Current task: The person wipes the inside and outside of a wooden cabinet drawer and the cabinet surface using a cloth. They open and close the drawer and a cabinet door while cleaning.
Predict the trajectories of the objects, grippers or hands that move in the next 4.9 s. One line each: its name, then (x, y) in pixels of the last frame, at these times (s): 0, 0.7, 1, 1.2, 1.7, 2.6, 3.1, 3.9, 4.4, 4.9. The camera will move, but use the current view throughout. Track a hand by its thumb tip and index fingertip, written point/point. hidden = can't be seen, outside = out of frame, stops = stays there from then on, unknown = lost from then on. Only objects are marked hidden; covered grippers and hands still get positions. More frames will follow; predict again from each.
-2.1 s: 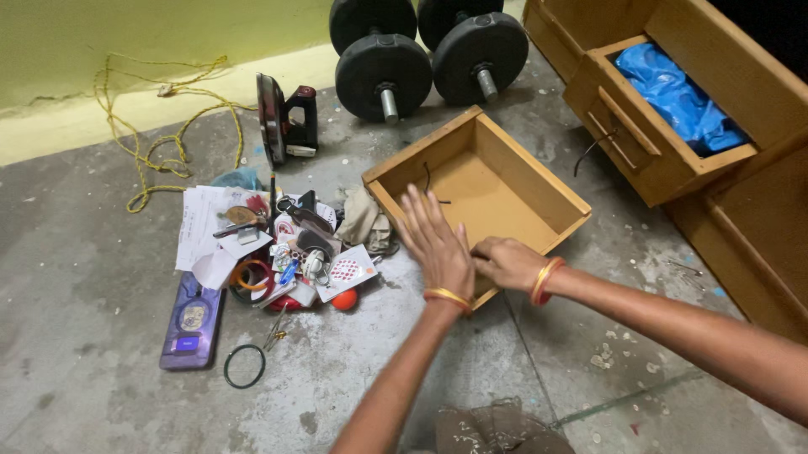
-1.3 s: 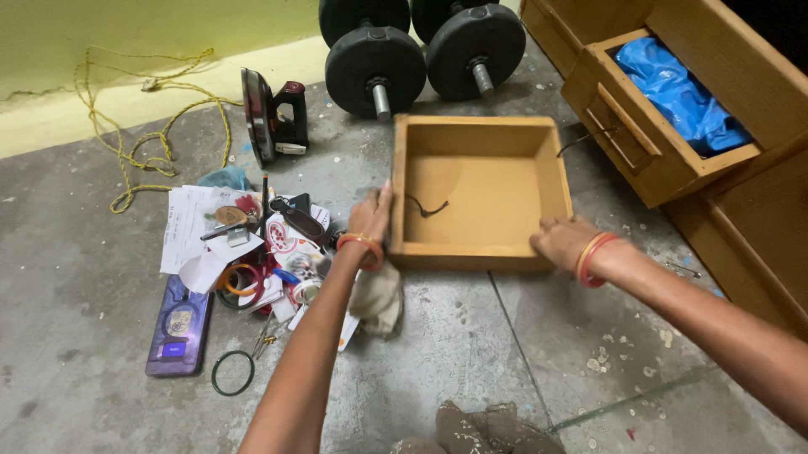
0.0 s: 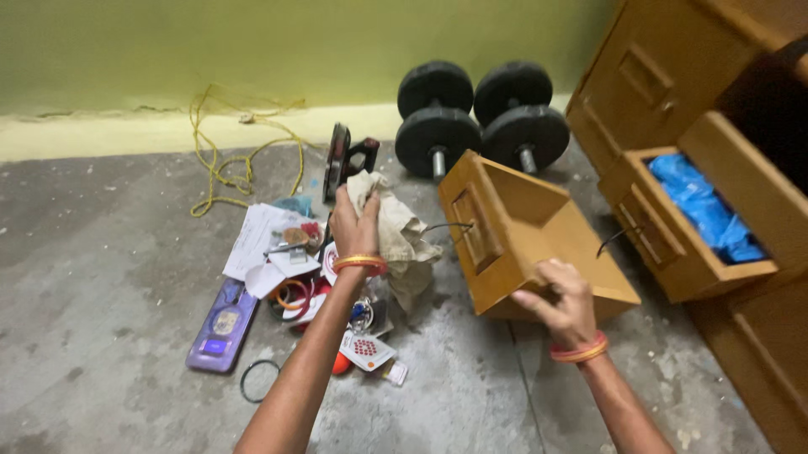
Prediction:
empty wooden drawer with cord pull: (530, 240) (558, 217) (601, 223) (622, 221) (632, 213) stops
beige cleaning cloth: (398, 240) (455, 166) (434, 246) (407, 249) stops
small clear round plastic container: hidden hidden (483, 237) (483, 237) (482, 241) (479, 242) (461, 261) (440, 251) (447, 251) (438, 249)
bunch of small black pins: hidden hidden (483, 216) (483, 216) (483, 216) (483, 216) (483, 216) (483, 216) (478, 232) (474, 245)
left hand: (375, 196)/(360, 190) (465, 160)/(474, 130) (432, 259)/(413, 246) (466, 253)/(459, 218) (479, 255)/(472, 228) (476, 256)/(473, 232) (440, 289)/(438, 250) (448, 276)/(445, 260) (446, 278)/(444, 271) (442, 277)/(425, 253)
right hand: (518, 297)/(534, 284) (687, 211)/(646, 216) (731, 247)/(700, 236) (762, 254)/(728, 243) (743, 277)/(742, 262) (493, 245)/(480, 232) (488, 285)/(472, 265) (481, 274)/(510, 260) (461, 248)/(480, 222) (482, 262)/(479, 256)

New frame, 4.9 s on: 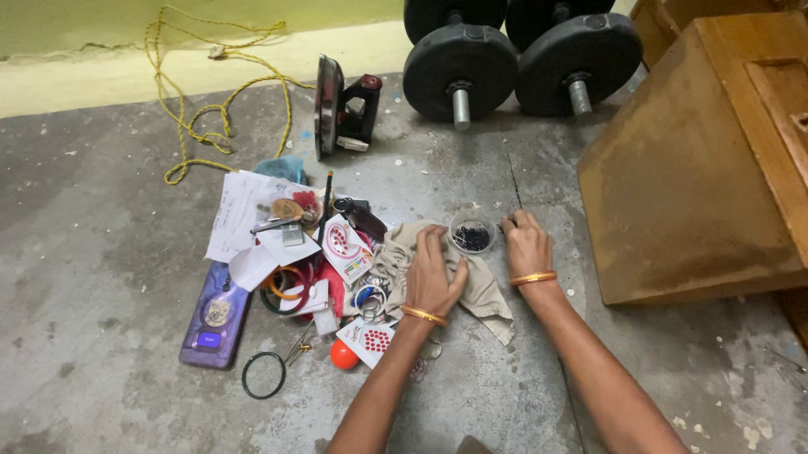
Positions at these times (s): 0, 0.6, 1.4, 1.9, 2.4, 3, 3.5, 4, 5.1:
bunch of small black pins: (508, 224) (469, 237) (458, 225) stops
left hand: (464, 259)/(443, 229) (486, 270)/(439, 220) (474, 241)/(438, 218) (473, 243)/(436, 217) (479, 248)/(424, 208) (475, 239)/(428, 207) stops
right hand: (511, 231)/(507, 224) (481, 224)/(474, 212) (485, 236)/(519, 202) (510, 253)/(501, 242) (512, 241)/(505, 238) (527, 242)/(512, 224) (525, 286)/(509, 264) (527, 276)/(523, 272) (542, 296)/(524, 286)

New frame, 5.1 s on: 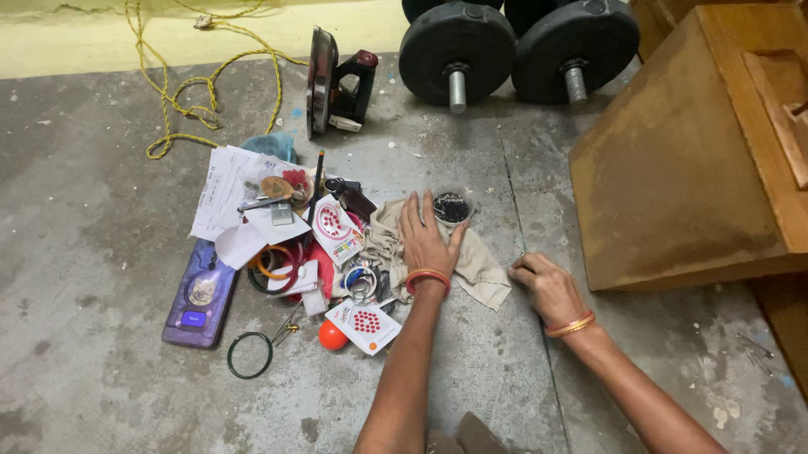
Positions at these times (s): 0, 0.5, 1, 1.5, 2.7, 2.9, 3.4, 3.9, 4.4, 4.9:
beige cleaning cloth: (427, 252) (427, 252) (427, 252) (427, 252) (427, 147) (494, 119) outside outside (783, 173) (741, 43)
left hand: (464, 223)/(425, 192) (462, 224)/(424, 193) (471, 234)/(416, 188) (505, 241)/(483, 196) (380, 52)/(356, 33) (505, 67)/(489, 47) (742, 50)/outside (798, 8)/(760, 14) (627, 60)/(621, 66) (617, 89)/(614, 89)
right hand: (528, 280)/(512, 270) (502, 245)/(496, 236) (508, 233)/(498, 185) (748, 170)/outside (468, 147)/(425, 141) (525, 97)/(533, 45) outside outside outside outside

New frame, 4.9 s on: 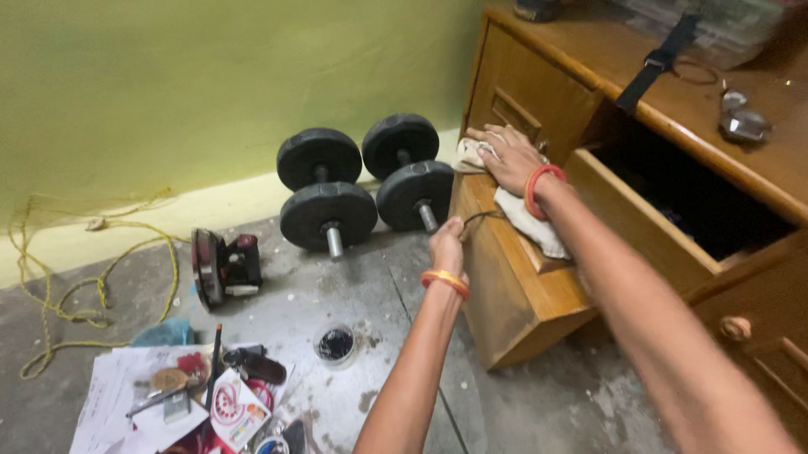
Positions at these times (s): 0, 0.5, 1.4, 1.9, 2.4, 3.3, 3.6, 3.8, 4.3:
empty wooden drawer with cord pull: (518, 265) (518, 265) (518, 265) (518, 265) (517, 280) (465, 261) (448, 247) (443, 251) (423, 276)
beige cleaning cloth: (511, 189) (549, 300) (546, 320) (570, 334) (590, 355) (556, 347) (521, 347) (536, 328) (501, 226)
left hand: (457, 220)/(458, 217) (453, 215)/(456, 228) (450, 208)/(450, 224) (555, 211)/(508, 164) (569, 251)/(472, 198) (452, 249)/(391, 231) (448, 234)/(384, 191) (430, 262)/(374, 194) (401, 301)/(362, 213)
right hand: (482, 151)/(476, 128) (552, 322)/(536, 291) (557, 344)/(524, 316) (555, 348)/(517, 319) (620, 369)/(615, 332) (570, 303)/(571, 293) (560, 325)/(546, 291) (565, 293)/(556, 259) (491, 182)/(468, 172)

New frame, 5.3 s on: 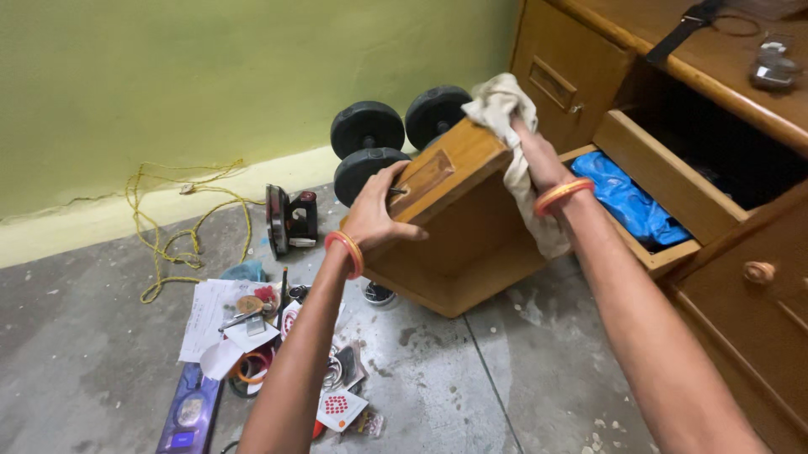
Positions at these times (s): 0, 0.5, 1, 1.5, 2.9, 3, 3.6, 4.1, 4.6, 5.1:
empty wooden drawer with cord pull: (457, 217) (460, 228) (513, 166) (489, 166) (659, 161) (662, 160) (662, 166) (672, 152) (709, 139) (719, 133)
beige cleaning cloth: (515, 145) (547, 265) (544, 291) (561, 340) stops
left hand: (422, 235)/(406, 161) (432, 244)/(392, 182) (416, 179)/(414, 161) (399, 180)/(403, 182) (586, 121)/(580, 138) (593, 130)/(585, 148) (622, 157)/(600, 180) (610, 143)/(595, 163) (658, 157)/(636, 170) (680, 169)/(666, 183)
right hand: (509, 125)/(490, 124) (575, 228)/(560, 227) (588, 202)/(564, 205) (580, 231)/(550, 226) (780, 173)/(705, 179) (800, 177)/(717, 182) (787, 183)/(712, 195) (779, 185)/(727, 186) (738, 210)/outside (730, 215)/(725, 157)

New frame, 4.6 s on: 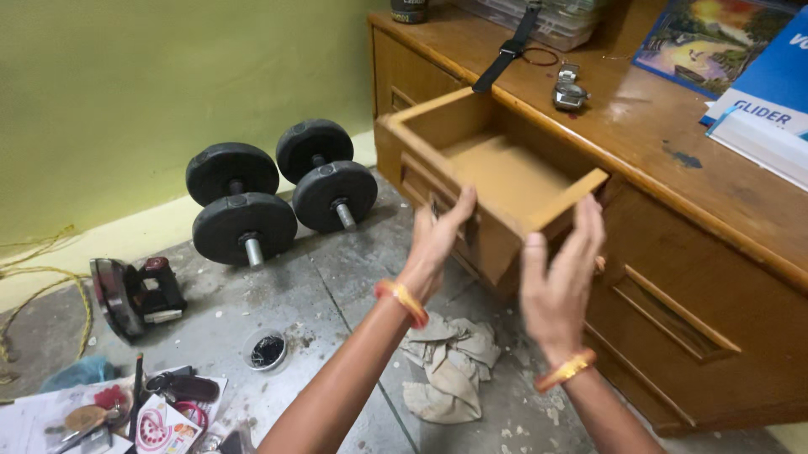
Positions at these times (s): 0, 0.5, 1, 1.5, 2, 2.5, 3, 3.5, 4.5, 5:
empty wooden drawer with cord pull: (490, 179) (516, 161) (523, 155) (510, 180) (509, 172) (507, 163) (525, 158) (514, 163) (517, 154) (515, 151)
beige cleaning cloth: (448, 366) (448, 366) (448, 366) (448, 366) (407, 303) (515, 182) (460, 145) (548, 246) (554, 228) (576, 179)
left hand: (470, 190)/(466, 198) (506, 189)/(503, 200) (527, 177)/(522, 195) (466, 224)/(463, 229) (406, 242)/(422, 261) (446, 181)/(467, 201) (422, 201)/(454, 222) (424, 199)/(456, 222) (445, 198)/(478, 222) (459, 195)/(492, 220)
right hand: (532, 235)/(585, 198) (544, 228)/(527, 180) (540, 221)/(530, 181) (456, 349)/(443, 324) (412, 298)/(410, 275) (500, 193)/(495, 162) (435, 161)/(429, 143) (532, 278)/(506, 251) (526, 241)/(504, 223) (608, 198)/(595, 175)

